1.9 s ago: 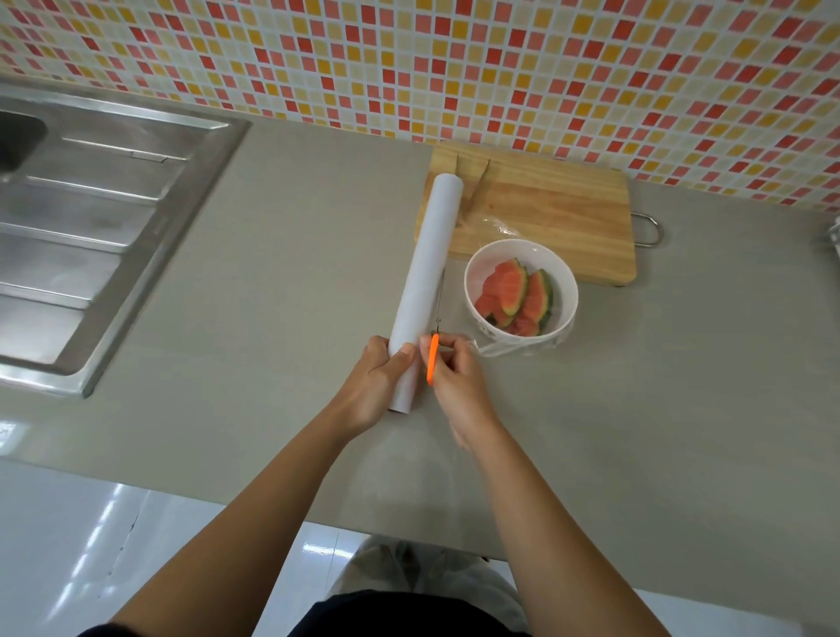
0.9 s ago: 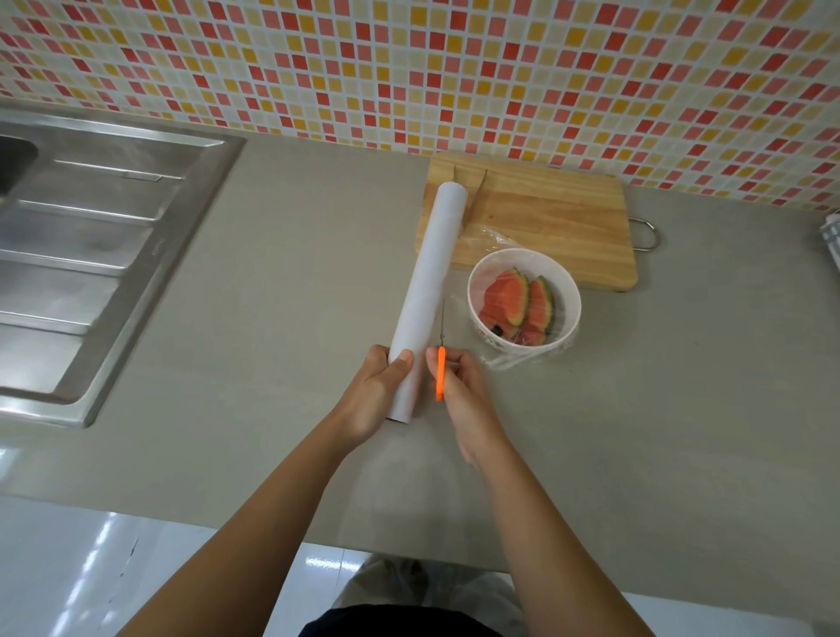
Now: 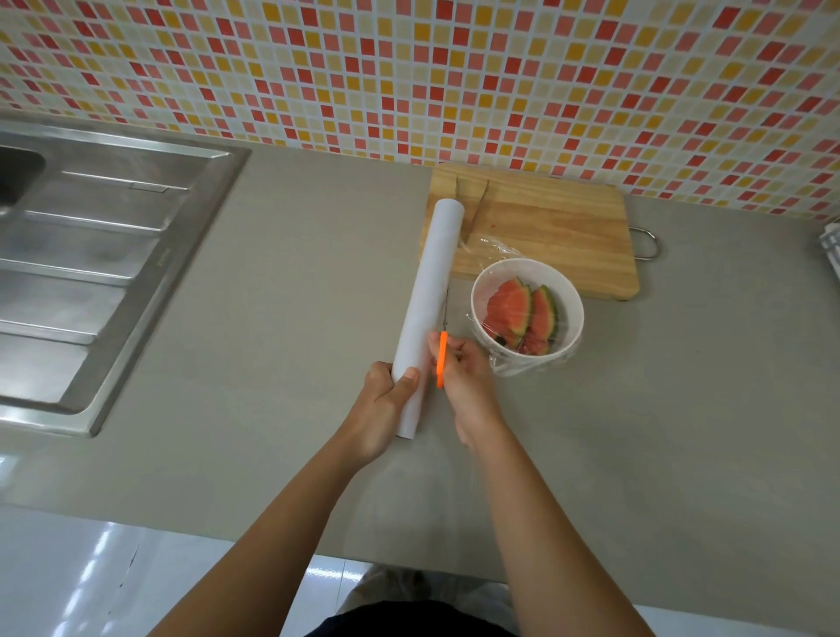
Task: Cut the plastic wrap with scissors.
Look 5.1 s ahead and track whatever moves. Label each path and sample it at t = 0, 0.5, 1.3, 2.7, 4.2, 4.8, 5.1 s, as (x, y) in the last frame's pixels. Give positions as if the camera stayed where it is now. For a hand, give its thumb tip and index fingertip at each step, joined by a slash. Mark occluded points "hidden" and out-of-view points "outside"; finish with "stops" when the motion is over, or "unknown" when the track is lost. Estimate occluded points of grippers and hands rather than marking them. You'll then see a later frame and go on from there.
roll of plastic wrap: (428, 309) (418, 313) (386, 325) (336, 310) (323, 333) (321, 333) (314, 338)
orange-handled scissors: (444, 341) (438, 319) (429, 283) (403, 290) (380, 354) (373, 370) (371, 371)
left hand: (411, 366)/(407, 379) (400, 369)/(395, 386) (357, 382)/(351, 399) (290, 370)/(290, 389) (294, 381)/(288, 401) (298, 399)/(278, 383) (298, 389)/(249, 359)
right hand: (430, 333)/(432, 342) (423, 311)/(423, 320) (412, 271)/(409, 281) (387, 278)/(390, 295) (374, 354)/(388, 362) (369, 372)/(384, 372) (367, 366)/(379, 363)

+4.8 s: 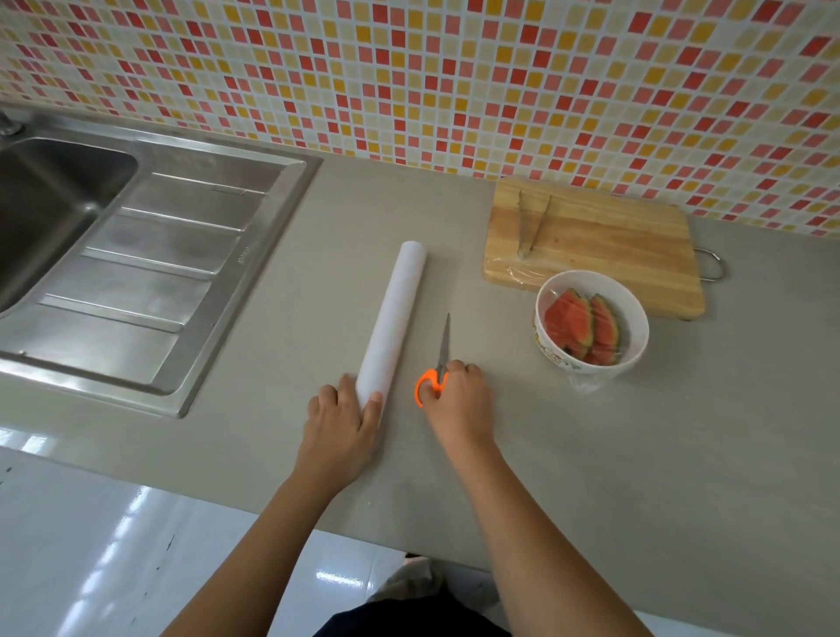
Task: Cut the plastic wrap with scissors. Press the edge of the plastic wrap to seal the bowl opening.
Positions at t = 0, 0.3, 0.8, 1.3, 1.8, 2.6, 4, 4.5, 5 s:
white bowl of watermelon slices: (591, 323) (591, 323) (591, 323) (580, 364) stops
clear plastic wrap sheet: (583, 322) (583, 322) (583, 322) (579, 359) (571, 360) (564, 359) (571, 362) stops
left hand: (372, 395)/(350, 380) (377, 386)/(328, 355) (507, 308)/(516, 331) (519, 295)/(550, 335) (527, 293)/(524, 323) (545, 282)/(552, 305) (524, 303)/(530, 338) (522, 310)/(530, 333) (514, 339)/(510, 311)
right hand: (438, 374)/(450, 376) (440, 368)/(450, 366) (680, 296)/(643, 312) (676, 320)/(594, 352) (622, 312)/(625, 322) (623, 292)/(596, 302) (638, 342)/(613, 365) (640, 342)/(628, 356) (642, 364)/(660, 342)

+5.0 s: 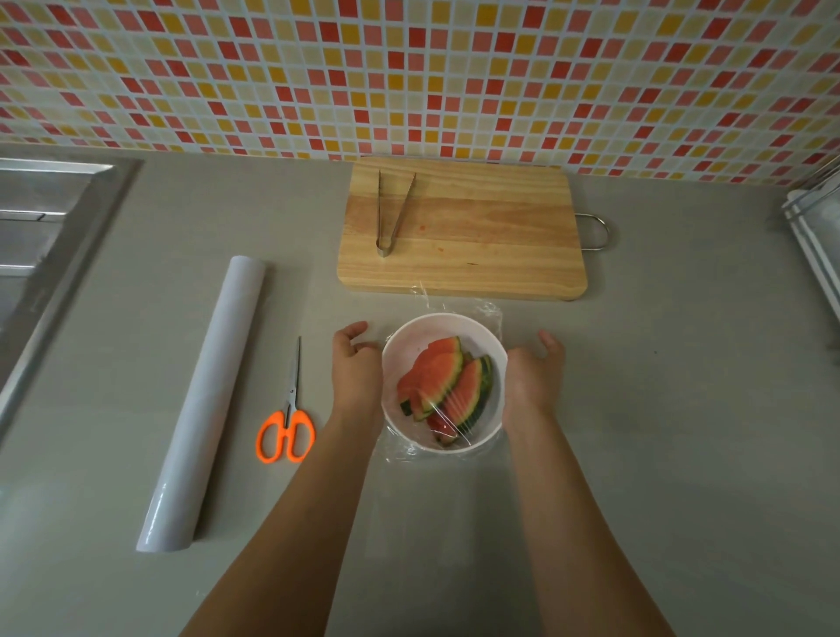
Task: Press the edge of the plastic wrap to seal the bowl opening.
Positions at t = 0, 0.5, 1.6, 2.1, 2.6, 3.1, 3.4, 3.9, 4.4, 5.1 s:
white bowl of watermelon slices: (444, 382) (443, 382) (449, 393) (462, 398) (462, 397) (468, 394) (471, 392) (468, 392) (464, 397) (459, 408)
clear plastic wrap sheet: (444, 378) (443, 379) (448, 392) (462, 397) (461, 397) (467, 394) (469, 392) (467, 391) (462, 396) (458, 405)
left hand: (374, 357)/(367, 323) (370, 323)/(394, 301) (403, 316)/(433, 309) (388, 329)/(407, 313) (406, 321)/(453, 346) (424, 298)/(448, 345) (428, 293)/(449, 341) (388, 305)/(408, 347) (384, 325)/(391, 358) (360, 383)/(383, 344)
right hand: (519, 362)/(539, 332) (504, 314)/(474, 297) (508, 330)/(472, 318) (531, 314)/(503, 327) (522, 338)/(481, 339) (529, 337)/(486, 336) (532, 334)/(488, 335) (534, 332)/(488, 339) (523, 322)/(473, 338) (574, 307)/(527, 269)

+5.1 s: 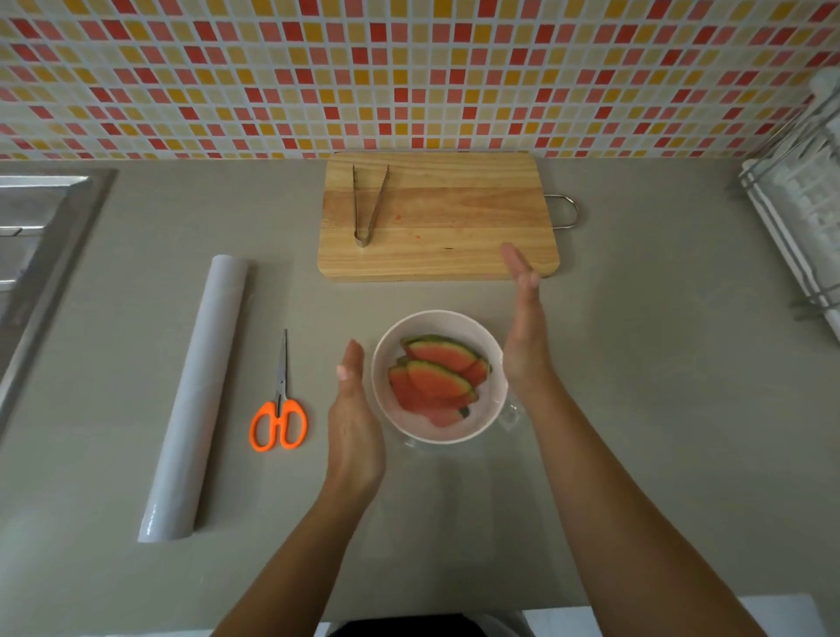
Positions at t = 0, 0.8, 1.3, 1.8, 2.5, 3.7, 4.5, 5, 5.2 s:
left hand: (344, 361)/(366, 327) (363, 319)/(411, 365) (422, 287)/(439, 328) (435, 304)/(430, 325) (418, 291)/(423, 321) (389, 295)/(410, 319) (382, 336)/(389, 309) stops
right hand: (537, 271)/(498, 246) (502, 329)/(495, 350) (502, 336)/(488, 350) (493, 325)/(482, 346) (485, 315)/(465, 327) (495, 319)/(469, 325) (512, 348)/(534, 321) (516, 334)/(479, 316) (539, 327)/(474, 327)

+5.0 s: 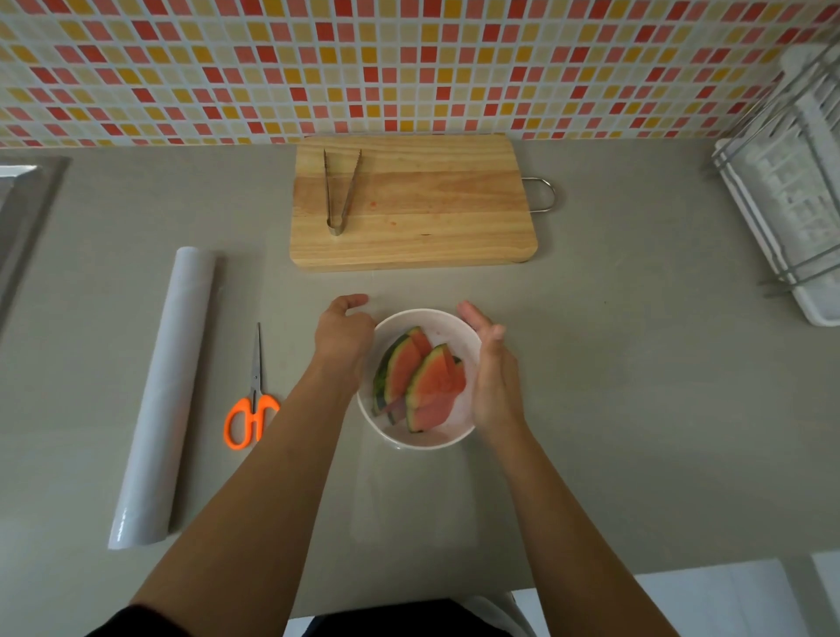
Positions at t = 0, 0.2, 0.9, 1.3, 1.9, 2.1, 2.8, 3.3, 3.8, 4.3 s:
left hand: (363, 328)/(368, 299) (357, 328)/(365, 299) (355, 320)/(356, 306) (336, 333)/(352, 315) (402, 326)/(404, 300) (391, 315)/(398, 331) (328, 365)/(374, 362) (336, 329)/(375, 311) (337, 330)/(383, 364) (340, 382)/(376, 356)
right hand: (492, 321)/(456, 304) (515, 312)/(452, 314) (466, 325)/(437, 324) (471, 326)/(445, 331) (473, 324)/(448, 333) (476, 323)/(451, 333) (478, 324)/(453, 334) (476, 329)/(468, 353) (480, 326)/(458, 348) (479, 321)/(450, 318)

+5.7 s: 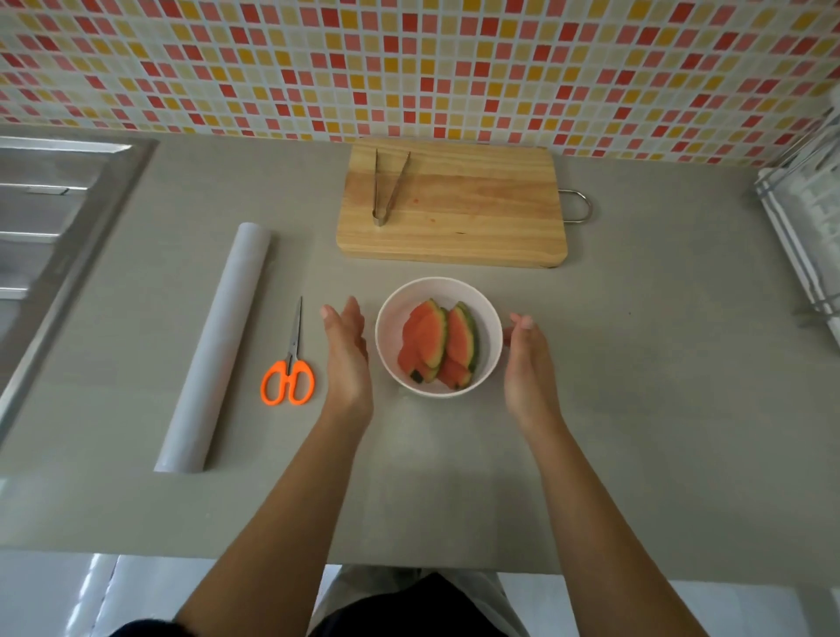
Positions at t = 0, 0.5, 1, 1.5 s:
white bowl of watermelon slices: (438, 336) (433, 335) (436, 334) (437, 304)
clear plastic wrap sheet: (438, 336) (433, 335) (436, 334) (437, 304)
left hand: (327, 317)/(357, 305) (363, 316)/(386, 317) (357, 321)/(393, 324) (365, 280)/(400, 307)
right hand: (526, 316)/(498, 312) (499, 302)/(462, 299) (439, 398)/(471, 316) (429, 365)/(474, 293)

